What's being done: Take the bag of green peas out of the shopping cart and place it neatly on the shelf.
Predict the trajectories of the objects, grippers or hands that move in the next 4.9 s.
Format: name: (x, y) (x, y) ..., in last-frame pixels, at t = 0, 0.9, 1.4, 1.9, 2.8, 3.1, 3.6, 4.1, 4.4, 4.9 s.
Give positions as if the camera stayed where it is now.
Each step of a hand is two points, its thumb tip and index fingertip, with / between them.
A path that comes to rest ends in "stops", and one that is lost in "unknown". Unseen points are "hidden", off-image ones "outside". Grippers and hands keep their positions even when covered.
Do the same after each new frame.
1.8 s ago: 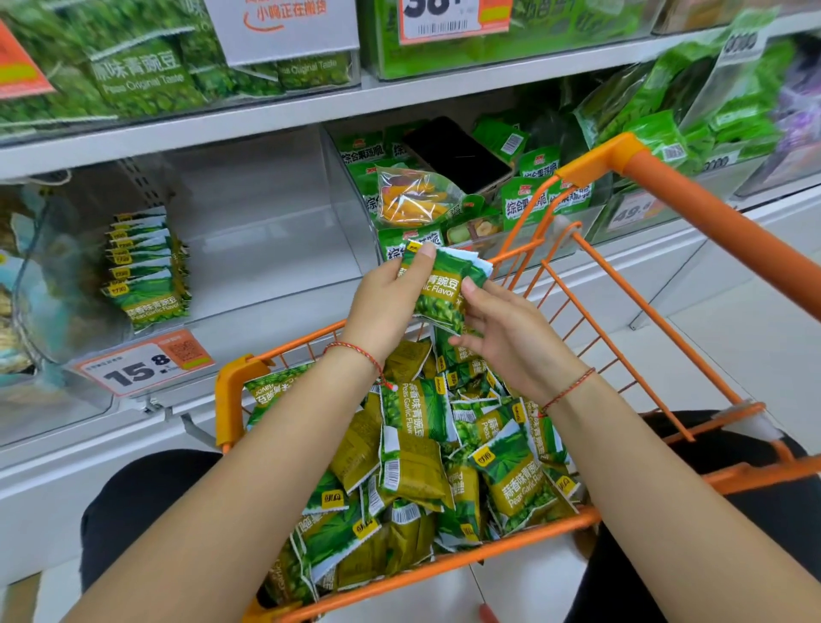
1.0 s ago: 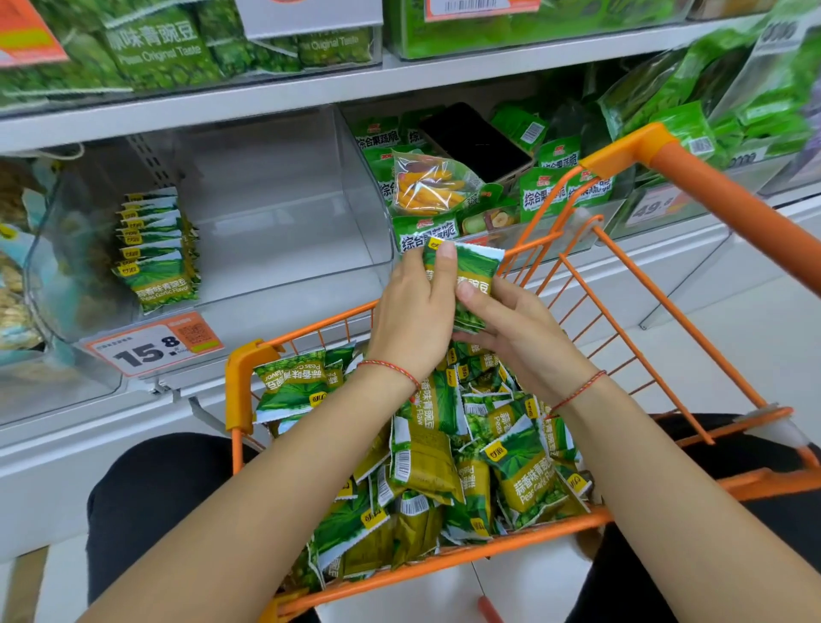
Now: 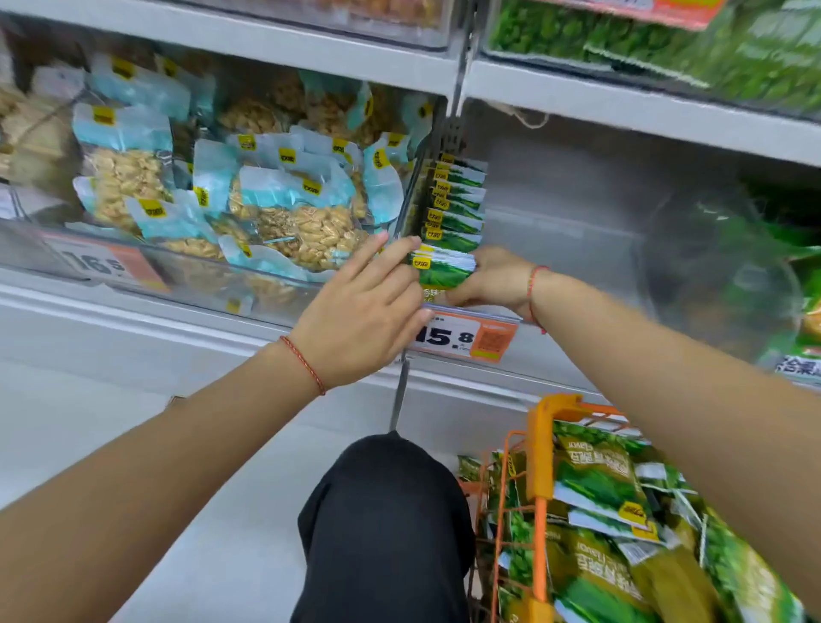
left hand: (429, 297)/(406, 288) (428, 297)/(406, 287) (706, 378)/(687, 367) outside outside outside outside outside outside outside
right hand: (439, 307)/(438, 283) (436, 284)/(457, 283) (752, 303)/(741, 327) outside outside outside outside outside outside outside

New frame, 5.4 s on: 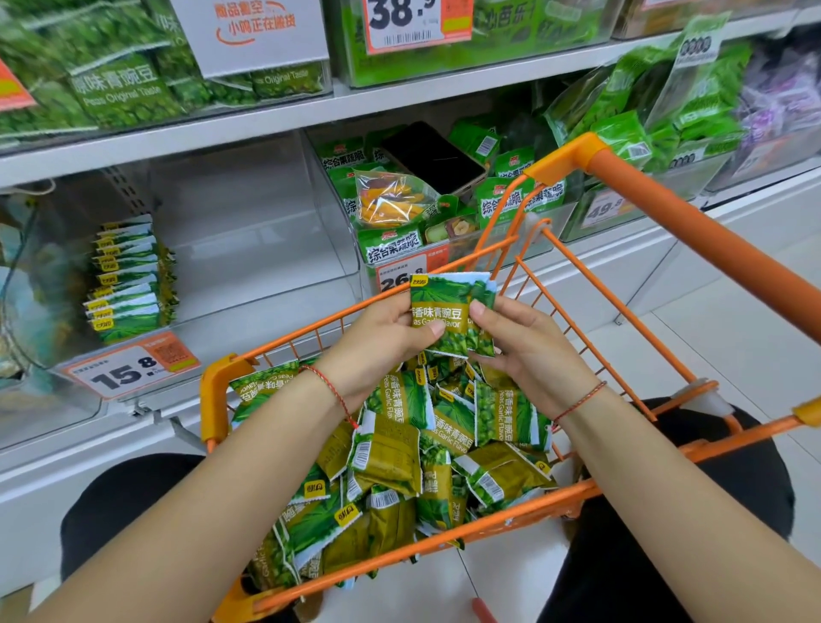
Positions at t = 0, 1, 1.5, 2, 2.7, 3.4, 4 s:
stack of green pea packets: (452, 312) (245, 279) (109, 299) (114, 325) (122, 335) (118, 325) (127, 328)
left hand: (443, 331)/(454, 301) (250, 294)/(255, 281) (21, 324)/(23, 299) (19, 325)/(23, 292) (19, 323)/(26, 291) (23, 318)/(37, 302) (29, 315)/(48, 300)
right hand: (471, 308)/(452, 303) (231, 303)/(238, 253) (114, 305)/(110, 297) (113, 345)/(117, 321) (121, 347)/(123, 328) (129, 309)/(131, 308) (119, 315)/(143, 315)

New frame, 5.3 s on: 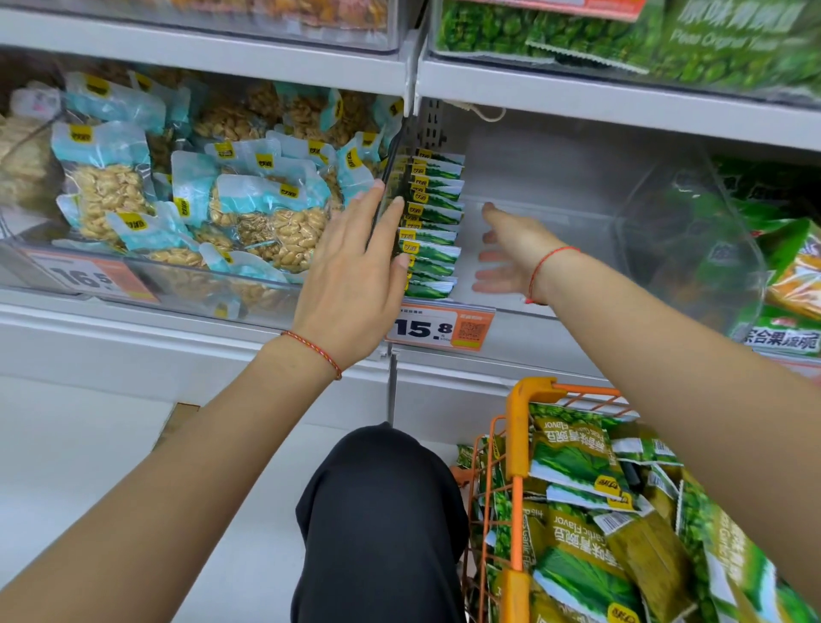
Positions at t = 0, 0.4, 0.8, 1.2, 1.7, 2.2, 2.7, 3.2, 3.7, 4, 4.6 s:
stack of green pea packets: hidden hidden hidden hidden (607, 482) (614, 472) (750, 513) (803, 524) outside outside outside
left hand: (398, 251)/(392, 200) (380, 265)/(390, 200) (378, 266)/(394, 205) (381, 271)/(396, 215) (638, 396)/(682, 382) (572, 496)/(642, 452) (747, 494)/(742, 455) (801, 551)/(760, 449) outside/(784, 447) (770, 407)/(781, 437) outside/(785, 427)
right hand: (478, 208)/(473, 236) (487, 191)/(463, 235) (495, 163)/(453, 189) (500, 148)/(478, 180) (717, 392)/(699, 394) (651, 448)/(635, 404) (785, 518)/(777, 499) (806, 516)/(763, 442) outside outside outside/(805, 410)

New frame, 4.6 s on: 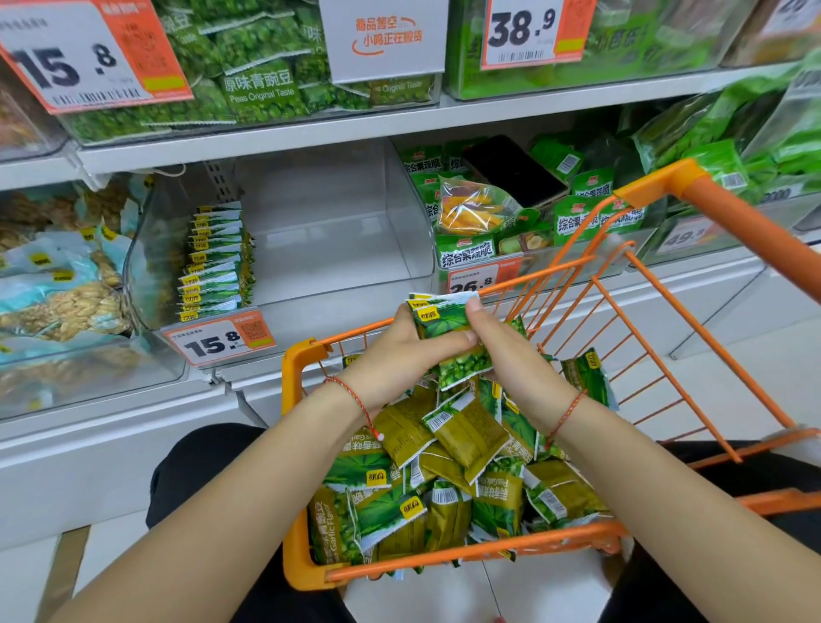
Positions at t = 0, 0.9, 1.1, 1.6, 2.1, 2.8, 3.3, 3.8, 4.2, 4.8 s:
stack of green pea packets: (449, 337) (410, 308) (355, 287) (281, 241) (276, 228) (272, 227) stops
left hand: (480, 335)/(454, 307) (418, 304)/(372, 255) (332, 299)/(328, 263) (237, 263)/(205, 248) (241, 273)/(217, 246) (239, 273)/(219, 247) (241, 273)/(225, 254) (239, 275)/(227, 256) (233, 274)/(228, 264) (368, 415)/(362, 414)
right hand: (467, 294)/(457, 291) (409, 324)/(427, 289) (339, 298)/(345, 263) (264, 256)/(282, 237) (267, 234)/(284, 225) (267, 243)/(278, 232) (268, 233)/(283, 227) (256, 248)/(272, 236) (273, 245)/(296, 224) (483, 387)/(504, 386)

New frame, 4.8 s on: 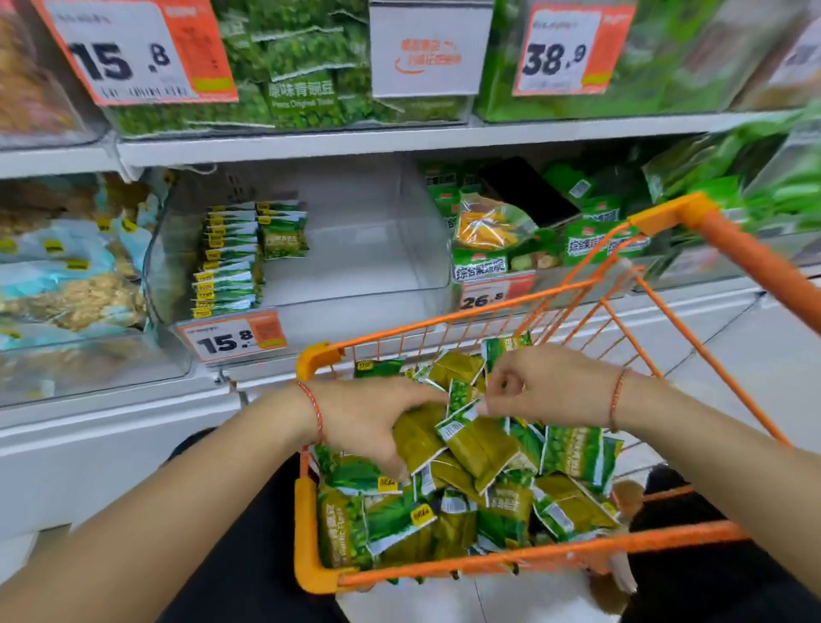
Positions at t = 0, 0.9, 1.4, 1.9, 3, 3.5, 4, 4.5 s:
stack of green pea packets: (443, 437) (474, 371) (465, 375) (404, 336) (460, 345) (460, 338) (425, 323) (311, 246)
left hand: (372, 423)/(363, 422) (445, 371)/(441, 361) (483, 371)/(447, 345) (418, 338)/(410, 316) (452, 337)/(459, 339) (455, 333)/(473, 336) (421, 313)/(394, 290) (267, 250)/(238, 230)
right hand: (495, 400)/(514, 399) (532, 395)/(478, 348) (502, 372)/(469, 316) (462, 434)/(477, 376) (493, 320)/(473, 323) (456, 344)/(456, 314) (416, 331)/(430, 305) (309, 260)/(315, 238)

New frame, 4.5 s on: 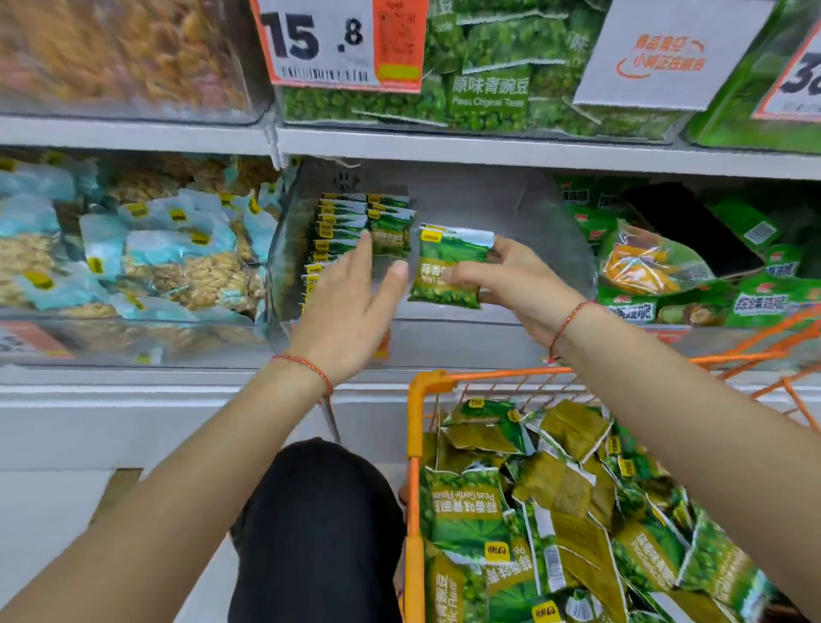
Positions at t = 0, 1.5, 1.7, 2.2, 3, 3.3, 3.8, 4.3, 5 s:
stack of green pea packets: (450, 265) (388, 248) (389, 249) (387, 248) (406, 259) stops
stack of green pea packets: (573, 552) (573, 552) (573, 552) (573, 552) (573, 552) (586, 535) (579, 460) (620, 464) (601, 437)
green pea packet: hidden hidden hidden hidden (766, 598) (766, 598) (766, 598) (766, 598) (725, 555)
left hand: (403, 262)/(367, 231) (381, 271)/(354, 242) (380, 270)/(353, 241) (383, 273)/(354, 244) (589, 582)/(609, 509) (609, 560)/(614, 523) (602, 448)/(591, 446) (628, 423)/(625, 421) (641, 461)/(606, 398)
right hand: (439, 277)/(447, 252) (386, 260)/(391, 247) (390, 258)/(407, 257) (394, 259)/(404, 258) (649, 459)/(639, 447) (652, 562)/(628, 470) (638, 527)/(653, 503) (635, 446)/(644, 433) (721, 569)/(714, 510)

